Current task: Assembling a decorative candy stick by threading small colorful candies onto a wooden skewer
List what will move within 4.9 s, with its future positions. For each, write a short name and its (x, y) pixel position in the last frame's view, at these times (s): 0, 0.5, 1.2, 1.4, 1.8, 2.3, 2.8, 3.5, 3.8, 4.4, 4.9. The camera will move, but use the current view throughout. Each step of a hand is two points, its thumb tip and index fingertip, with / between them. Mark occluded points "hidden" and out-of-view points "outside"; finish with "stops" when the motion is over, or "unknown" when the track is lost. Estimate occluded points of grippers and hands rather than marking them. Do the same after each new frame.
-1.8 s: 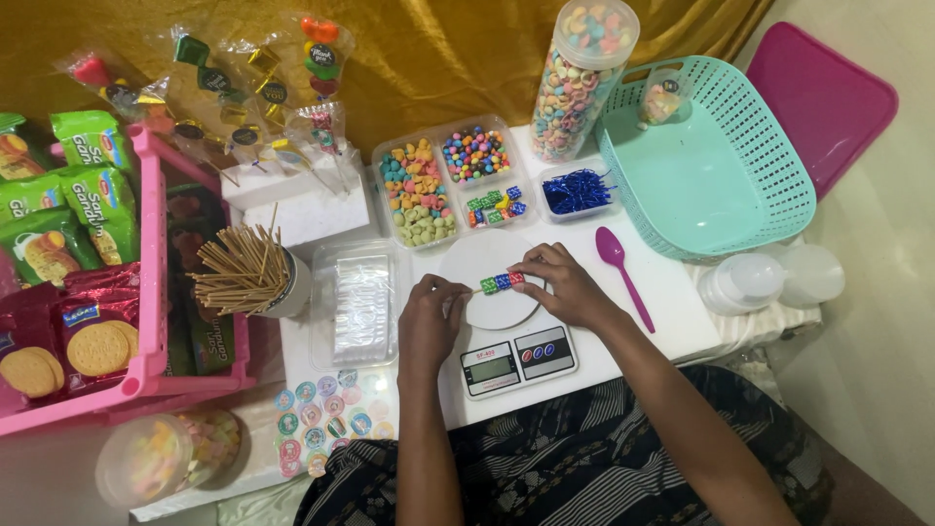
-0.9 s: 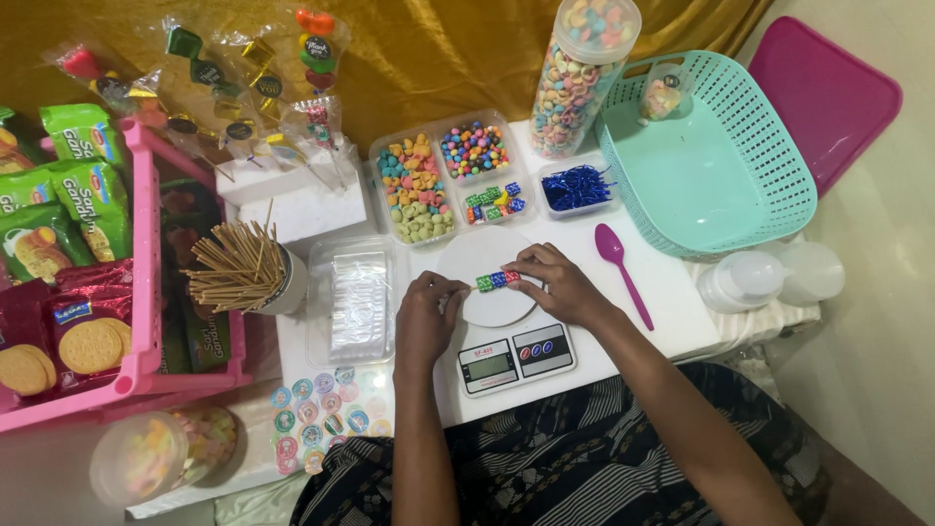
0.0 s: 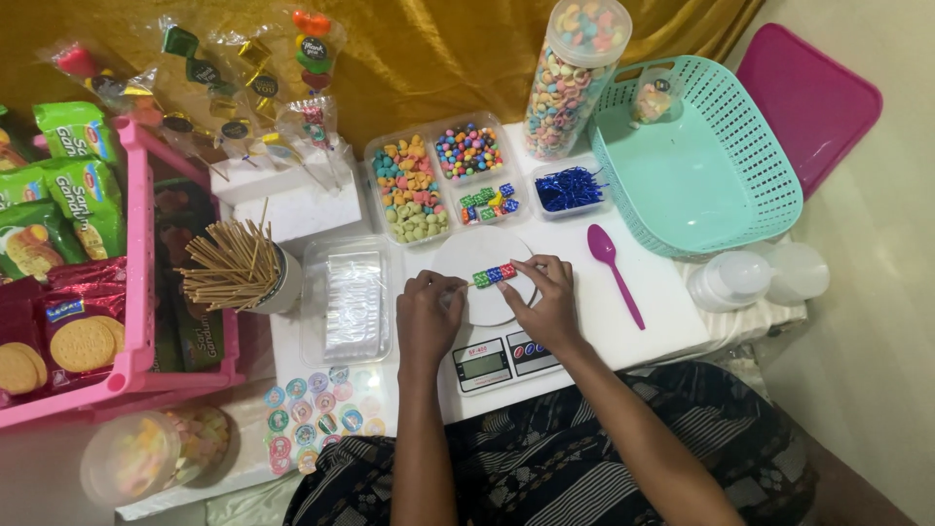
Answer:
left hand: (460, 290)/(464, 286) (477, 292)/(473, 275) (479, 286)/(472, 270) (479, 286)/(472, 270) (476, 286)/(471, 269) (477, 283)/(474, 268) (467, 293)/(461, 269) (458, 295)/(467, 278) (453, 293)/(457, 278) (466, 292)/(462, 273) (467, 291)/(463, 276)
right hand: (502, 285)/(510, 264) (504, 283)/(509, 266) (484, 306)/(483, 267) (485, 305)/(485, 265) (486, 305)/(503, 256) (486, 306)/(502, 258) (486, 305)/(504, 257) (492, 293)/(504, 255) (475, 290)/(491, 268) (499, 289)/(496, 272) (487, 289)/(485, 273)

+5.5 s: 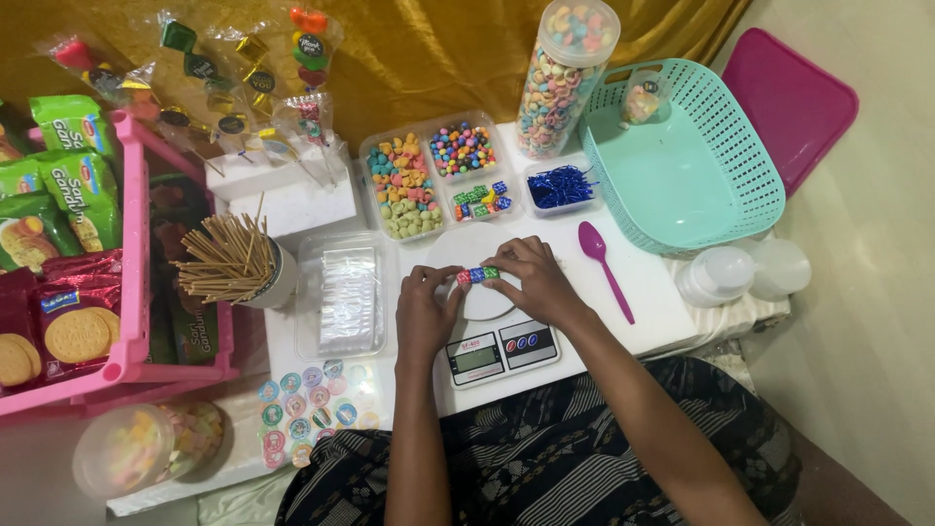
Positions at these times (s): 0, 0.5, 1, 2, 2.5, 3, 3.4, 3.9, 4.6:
left hand: (465, 285)/(461, 271) (466, 286)/(460, 270) (469, 286)/(462, 268) (470, 288)/(465, 274) (475, 292)/(464, 273) (441, 297)/(452, 272) (449, 293)/(458, 274) (462, 290)/(465, 275) (467, 305)/(461, 266)
right hand: (486, 284)/(486, 266) (486, 282)/(484, 263) (485, 285)/(484, 267) (481, 285)/(480, 269) (485, 284)/(485, 267) (468, 290)/(487, 251) (475, 301)/(476, 242) (476, 310)/(476, 249) (483, 310)/(474, 243)

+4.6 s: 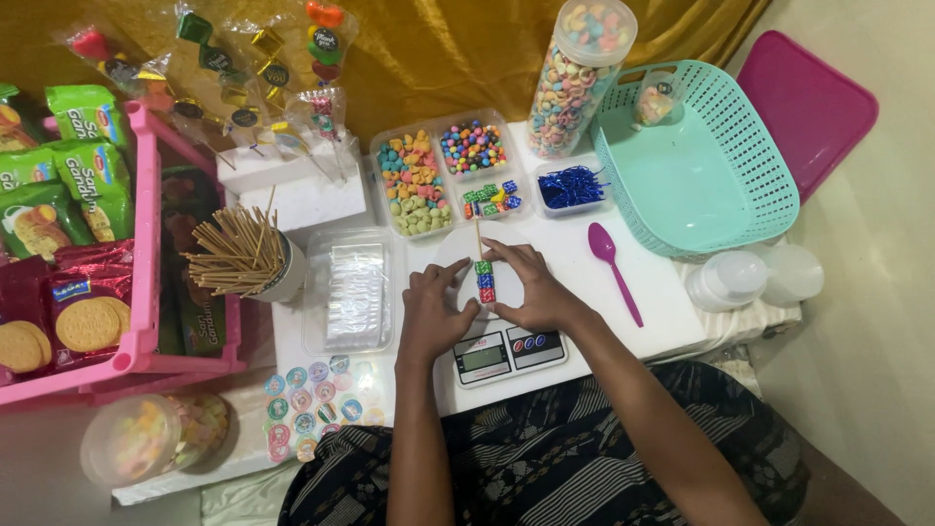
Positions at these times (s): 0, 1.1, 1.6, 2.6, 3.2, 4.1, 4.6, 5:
small clear plastic bag: hidden hidden hidden hidden hidden (349, 256) (432, 283) (438, 274)
left hand: (475, 304)/(470, 265) (486, 313)/(472, 264) (484, 310)/(475, 263) (484, 310)/(470, 255) (357, 289)/(342, 270) (385, 266)/(366, 258) (414, 257)/(431, 271) (430, 267)/(425, 251)
right hand: (490, 310)/(483, 242) (496, 309)/(481, 238) (494, 304)/(478, 270) (492, 306)/(481, 269) (536, 291)/(538, 276) (555, 276)/(558, 283) stops

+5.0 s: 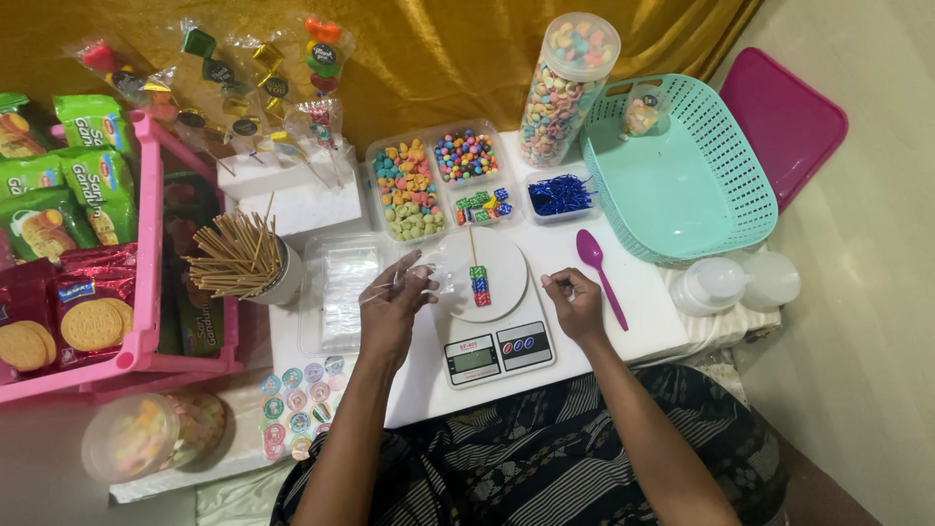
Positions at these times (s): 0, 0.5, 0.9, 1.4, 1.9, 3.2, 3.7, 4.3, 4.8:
small clear plastic bag: (431, 278) (443, 283) (448, 288) (468, 285) (479, 284) (469, 293) (476, 308) stops
left hand: (423, 270)/(419, 255) (430, 287)/(425, 255) (448, 286)/(460, 284) (460, 289)/(461, 293) (462, 298)/(470, 293) (483, 295)/(463, 297) (467, 294)/(460, 300) (474, 309)/(467, 312) (468, 305)/(461, 308)
right hand: (544, 278)/(548, 289) (544, 279)/(548, 290) (545, 280)/(549, 290) (546, 280)/(550, 290) (513, 275)/(503, 256) (471, 302)/(486, 304) (464, 313)/(480, 309) (477, 301)/(481, 299) (475, 301)/(479, 290)

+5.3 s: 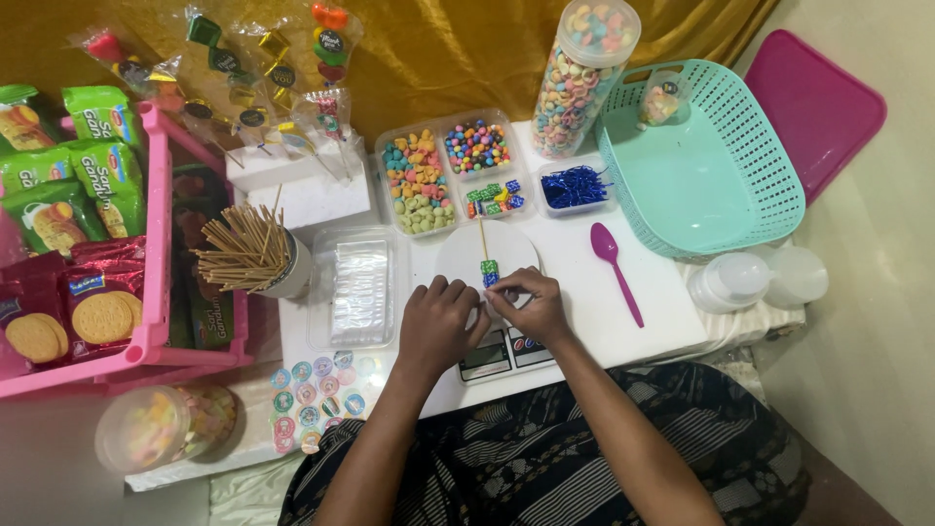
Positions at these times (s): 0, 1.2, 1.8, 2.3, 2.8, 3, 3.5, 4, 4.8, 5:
small clear plastic bag: (489, 308) (485, 277) (494, 256) (490, 258) (477, 255) (476, 256) (475, 266) (476, 271) stops
left hand: (481, 305)/(472, 307) (510, 312)/(474, 301) (481, 282)/(478, 263) (481, 283)/(476, 261) (487, 283)/(484, 268) (490, 284)/(487, 273) (503, 290)/(495, 283) (503, 293)/(495, 284) (483, 275)/(482, 276) (488, 279)/(486, 279)
right hand: (485, 294)/(488, 292) (509, 270)/(512, 269) (513, 276)/(514, 254) (509, 274)/(505, 274) (507, 278)/(508, 273) (510, 276)/(509, 268) (510, 278)/(511, 266) (514, 273)/(511, 271) (505, 279)/(515, 281) (498, 284)/(510, 283)

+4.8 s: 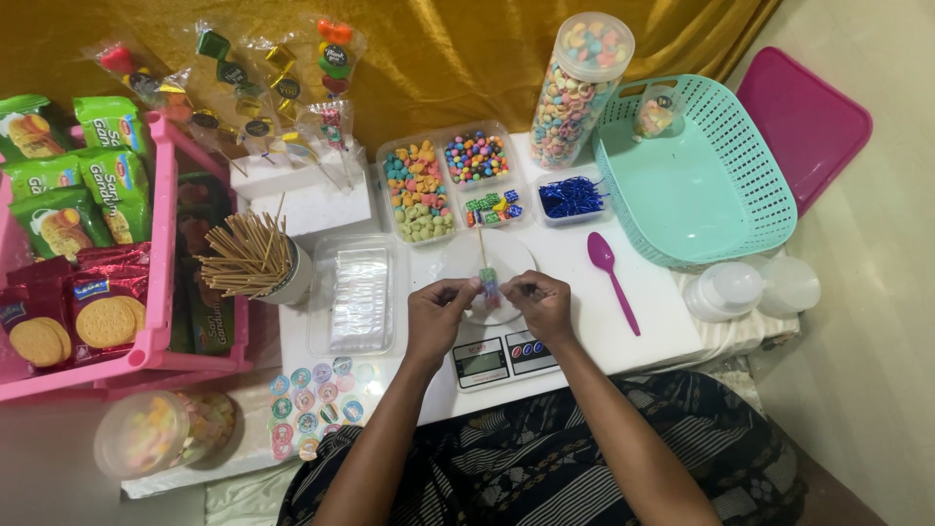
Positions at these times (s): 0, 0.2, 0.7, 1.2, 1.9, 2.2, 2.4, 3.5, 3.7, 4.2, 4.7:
small clear plastic bag: (481, 278) (481, 278) (483, 282) (466, 290) (465, 292) (475, 291) (476, 290) (479, 287) (478, 288) (478, 295) (469, 291)
left hand: (480, 281)/(479, 282) (485, 285)/(482, 285) (485, 282)/(482, 280) (461, 268)/(465, 272) (454, 264)/(458, 280) (449, 265)/(457, 262) (441, 265)/(453, 259) (465, 271)/(464, 264) (467, 272)/(464, 264) (500, 300)/(483, 255) (463, 271)/(441, 269)
right hand: (501, 286)/(511, 287) (495, 290)/(507, 290) (499, 285)/(514, 299) (486, 300)/(502, 312) (483, 299)/(496, 295) (502, 282)/(505, 289) (500, 283)/(504, 290) (493, 290)/(505, 286) (487, 296)/(506, 285) (489, 299)/(503, 312) (490, 295)/(512, 304)

